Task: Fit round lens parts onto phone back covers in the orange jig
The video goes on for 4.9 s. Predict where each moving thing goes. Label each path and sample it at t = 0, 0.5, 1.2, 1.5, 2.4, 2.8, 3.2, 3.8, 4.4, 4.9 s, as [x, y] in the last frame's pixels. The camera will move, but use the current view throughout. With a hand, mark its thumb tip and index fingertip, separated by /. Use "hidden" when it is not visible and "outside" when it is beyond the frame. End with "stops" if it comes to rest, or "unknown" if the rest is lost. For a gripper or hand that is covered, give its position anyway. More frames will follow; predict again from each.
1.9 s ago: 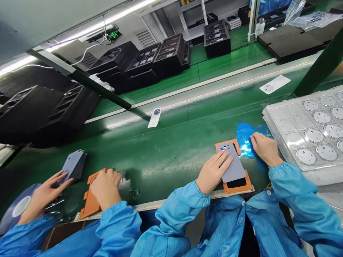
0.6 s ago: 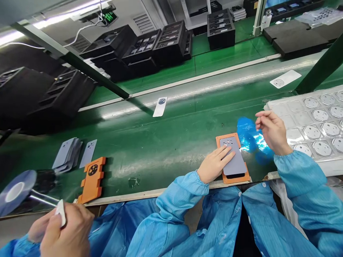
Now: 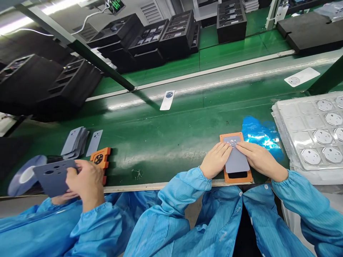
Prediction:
white phone back cover with grey inner side: [235, 155] [235, 157] [235, 157] [235, 156] [272, 158] [273, 159] [277, 162] [254, 136] [253, 80] [253, 80]
white phone back cover with grey inner side: [167, 100] [167, 100] [167, 100] [167, 100] [167, 100] [167, 100] [167, 100] [167, 100] [186, 90] hidden
left hand: [227, 157]/[232, 149] [227, 159]/[231, 151] [226, 166]/[231, 153] [225, 165]/[231, 153] [257, 167]/[256, 161] [262, 167]/[264, 166] [267, 170]/[267, 171] [238, 150]/[233, 150] [199, 96]/[188, 92] unknown
right hand: [246, 153]/[234, 147] [243, 157]/[233, 146] [246, 166]/[235, 149] [249, 168]/[234, 155] [280, 157]/[280, 156] [275, 157]/[277, 155] [275, 156]/[277, 156] [241, 147]/[243, 142] [248, 135]/[248, 133] [313, 142]/[316, 133]

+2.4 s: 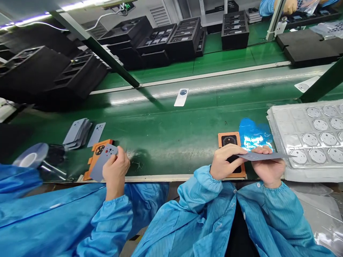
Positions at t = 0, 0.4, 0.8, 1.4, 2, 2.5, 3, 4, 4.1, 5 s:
white phone back cover with grey inner side: [264, 156] [264, 157] [266, 160] [247, 137] [252, 85] stops
white phone back cover with grey inner side: [182, 97] [182, 97] [182, 97] [182, 97] [191, 92] hidden hidden [200, 117] [199, 117] [216, 132]
round white lens part: hidden hidden hidden hidden hidden [307, 139] [303, 135] [226, 141] [227, 142] hidden
left hand: [249, 160]/[248, 155] [253, 161]/[255, 160] [257, 162]/[257, 164] [233, 147]/[230, 147] [201, 97]/[191, 93] unknown
right hand: [270, 154]/[271, 154] [267, 155]/[268, 154] [266, 154]/[269, 154] [237, 145]/[239, 141] [244, 134]/[244, 132] [302, 145]/[305, 137] [302, 132]/[300, 126] [229, 148]/[226, 145] [230, 148]/[226, 145] [233, 139]/[235, 138]

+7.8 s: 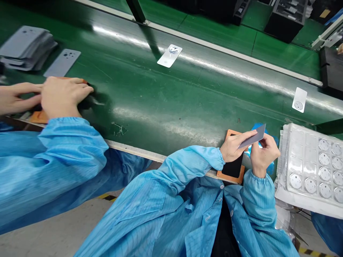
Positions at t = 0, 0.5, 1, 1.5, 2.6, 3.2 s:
white phone back cover with grey inner side: [253, 136] [249, 128] [236, 123] [239, 151] [236, 155] [235, 157]
left hand: [251, 145]/[257, 132] [244, 129]/[247, 129] [235, 125]/[236, 123] [231, 154]/[246, 149] [227, 149]/[234, 145] [226, 156]/[234, 149]
right hand: [256, 135]/[256, 135] [261, 137]/[260, 137] [278, 152]/[275, 151] [274, 155]/[272, 150] [244, 156]/[237, 145] [242, 160]/[237, 147]

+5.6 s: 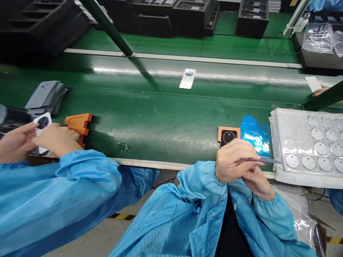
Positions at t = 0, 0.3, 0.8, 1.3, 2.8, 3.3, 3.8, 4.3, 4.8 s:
white phone back cover with grey inner side: [260, 160] [266, 172] [268, 189] [268, 187] [235, 178] [236, 176] [235, 176] [238, 177] [262, 174]
left hand: [266, 165]/[261, 161] [268, 180]/[265, 172] [266, 197]/[260, 190] [263, 195]/[262, 187] [239, 161]/[235, 154] [239, 161]/[236, 153] [239, 165]/[232, 157] [241, 165]/[237, 159] [258, 181]/[255, 179]

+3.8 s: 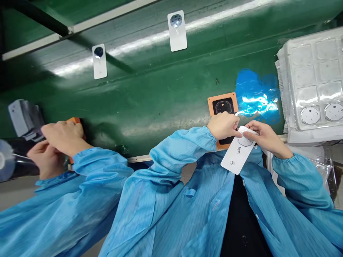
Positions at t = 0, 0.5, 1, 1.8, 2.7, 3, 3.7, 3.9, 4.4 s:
white phone back cover with grey inner side: [238, 150] [242, 151] [270, 155] [231, 145] [230, 145] [229, 144] [265, 138] [255, 124] hidden
left hand: [242, 137]/[232, 131] [243, 137]/[237, 132] [260, 163]/[257, 161] [244, 138]/[238, 134] [237, 138]/[236, 129] [238, 138]/[235, 130] [249, 137]/[250, 137] [232, 123]/[227, 120] [215, 115]/[213, 112]
right hand: [242, 134]/[245, 131] [250, 141]/[249, 135] [264, 153]/[267, 148] [246, 136]/[250, 136] [238, 135]/[247, 135] [238, 136]/[247, 135] [256, 132]/[258, 132] [248, 125]/[254, 125] [244, 116]/[232, 121]

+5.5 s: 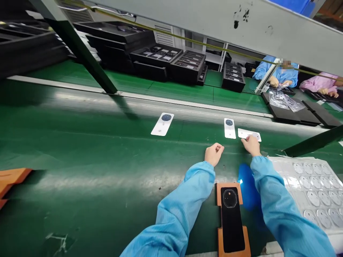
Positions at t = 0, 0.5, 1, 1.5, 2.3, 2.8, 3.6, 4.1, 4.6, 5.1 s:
white phone back cover with grey inner side: [249, 135] [265, 141] stops
white phone back cover with grey inner side: [229, 128] [233, 129] [247, 160] [221, 159] [203, 163] [212, 170] [233, 184] [234, 188] stops
left hand: [223, 148]/[222, 151] [221, 147]/[221, 149] [228, 153]/[229, 153] [223, 161]/[216, 157] [212, 160]/[211, 162] [220, 166]/[219, 164] [235, 183]/[237, 173] stops
right hand: [240, 140]/[244, 140] [231, 129]/[233, 130] [257, 165]/[257, 159] unknown

